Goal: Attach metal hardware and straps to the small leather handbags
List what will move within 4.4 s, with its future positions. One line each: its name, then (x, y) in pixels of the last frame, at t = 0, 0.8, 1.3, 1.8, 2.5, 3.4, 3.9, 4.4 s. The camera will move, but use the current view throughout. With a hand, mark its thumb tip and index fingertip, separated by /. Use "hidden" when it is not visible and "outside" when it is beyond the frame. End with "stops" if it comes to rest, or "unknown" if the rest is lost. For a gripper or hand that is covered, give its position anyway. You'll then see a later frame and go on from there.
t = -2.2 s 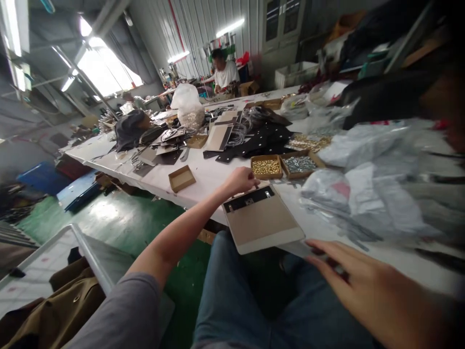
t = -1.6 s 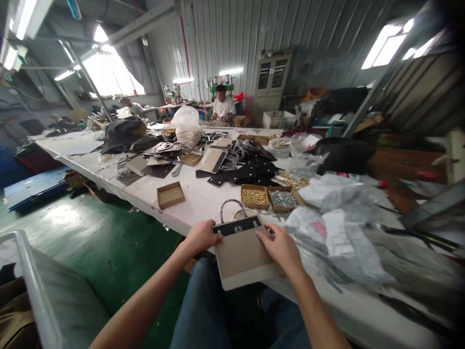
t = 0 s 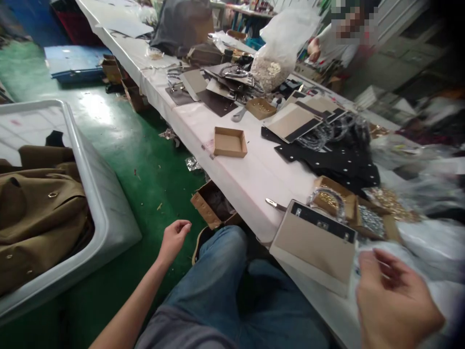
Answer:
beige and brown handbag panel with handle: (315, 245) (315, 245) (315, 245) (329, 246) (333, 245) (350, 248) (353, 252) (369, 268)
long beige strap strip: hidden (249, 258) (242, 254) (245, 222) (296, 181) outside outside hidden
left hand: (190, 224)/(191, 224) (229, 252)/(230, 259) (239, 249)/(242, 238) (235, 206)/(231, 210) (283, 154)/(278, 155) outside outside unknown
right hand: (364, 262)/(380, 253) (257, 240)/(252, 238) (259, 240)/(250, 234) (320, 263)/(311, 257) (321, 261)/(313, 259) (323, 255)/(298, 256) (322, 248)/(293, 254) (322, 245)/(292, 250)

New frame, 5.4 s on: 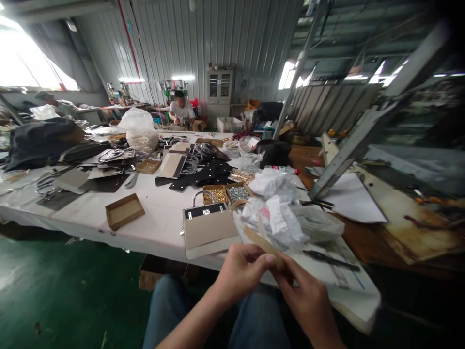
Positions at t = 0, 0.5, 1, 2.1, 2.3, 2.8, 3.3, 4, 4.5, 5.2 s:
long beige strap strip: (265, 246) hidden hidden (230, 311) (238, 305) (242, 298) (205, 319) (211, 316) (242, 304) (205, 290)
left hand: (275, 259)/(277, 260) (208, 245)/(214, 236) (250, 274)/(255, 266) (186, 337)/outside (186, 333)/(196, 339) (197, 337)/outside (195, 331)/outside (201, 318)/(203, 343) (201, 304)/(206, 296) (170, 246)/(176, 256)

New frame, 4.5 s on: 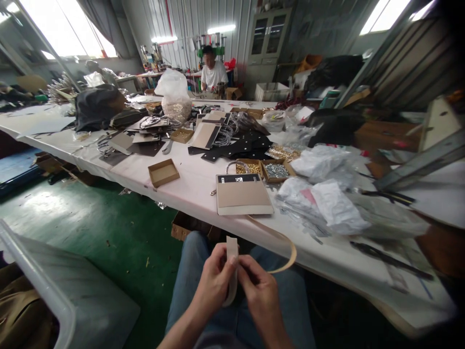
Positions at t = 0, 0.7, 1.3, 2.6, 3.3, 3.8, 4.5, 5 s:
long beige strap strip: (280, 269) (244, 248) (251, 245) (252, 239) (252, 241) (252, 239) (238, 249) (244, 253)
left hand: (238, 258)/(241, 254) (210, 206)/(215, 216) (240, 188)/(231, 199) (235, 182)/(232, 184) (236, 180)/(228, 185) (237, 179)/(234, 182) (218, 184)/(220, 192) (222, 191)/(224, 197)
right hand: (235, 266)/(230, 260) (239, 212)/(231, 198) (246, 185)/(247, 179) (242, 178)/(244, 174) (236, 180)/(236, 175) (235, 181)/(237, 177) (234, 168)/(234, 169) (222, 181)/(224, 181)

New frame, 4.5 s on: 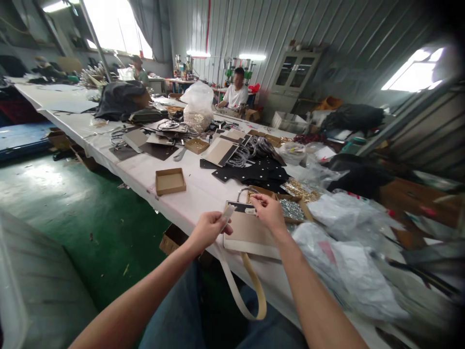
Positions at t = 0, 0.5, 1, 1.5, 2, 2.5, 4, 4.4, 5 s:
long beige strap strip: (246, 311) (249, 314) (245, 313) (246, 313) (249, 316) (251, 315) (257, 313) (254, 316) (219, 320)
left hand: (232, 216)/(232, 224) (233, 221)/(233, 229) (233, 217)/(233, 234) (239, 223)/(234, 229) (235, 223)/(233, 229) (238, 225)/(234, 229) (236, 223)/(237, 234) (221, 205)/(227, 219) (179, 222)/(185, 231)
right hand: (250, 197)/(249, 198) (235, 211)/(237, 209) (236, 206)/(235, 209) (235, 205)/(235, 208) (234, 205)/(235, 208) (234, 207)/(235, 207) (234, 215)/(228, 208) (233, 217)/(229, 210) (234, 211)/(233, 205)

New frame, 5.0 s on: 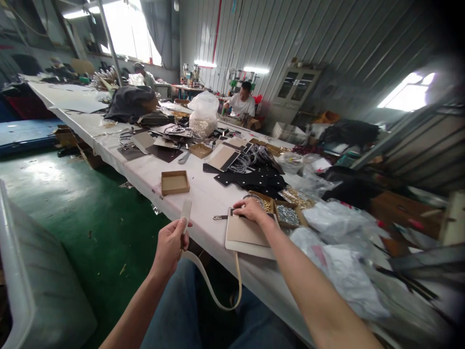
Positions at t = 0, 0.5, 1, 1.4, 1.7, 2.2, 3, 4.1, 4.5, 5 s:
long beige strap strip: (220, 305) (229, 315) (262, 316) (266, 317) (267, 318) (265, 310) (255, 304) (250, 306) (251, 305) (254, 308)
left hand: (188, 218)/(192, 227) (202, 230)/(206, 241) (250, 266)/(247, 280) (265, 283)/(259, 277) (271, 277)/(266, 292) (275, 258)/(275, 270) (277, 231)/(279, 241) (281, 239)/(282, 251) (281, 238)/(282, 248) (282, 240)/(279, 253)
right hand: (235, 215)/(234, 209) (264, 212)/(270, 208) (281, 239)/(278, 233) (264, 274)/(263, 260) (267, 275)/(264, 260) (282, 248)/(280, 250) (274, 220)/(273, 222) (270, 220)/(272, 217) (267, 221)/(268, 217) (269, 227)/(266, 218)

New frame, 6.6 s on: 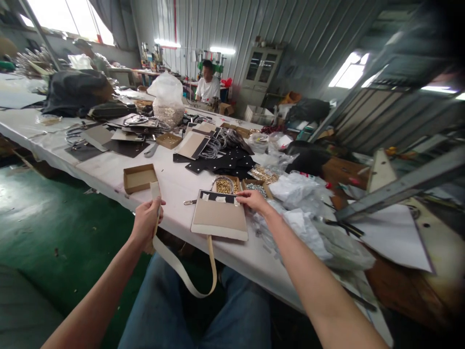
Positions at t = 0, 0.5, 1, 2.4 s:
beige and brown handbag panel with handle: (219, 215) (219, 215) hidden (234, 233)
long beige strap strip: (191, 289) (180, 276) (177, 275) (169, 254)
left hand: (163, 198)/(165, 206) (170, 193)/(171, 200) stops

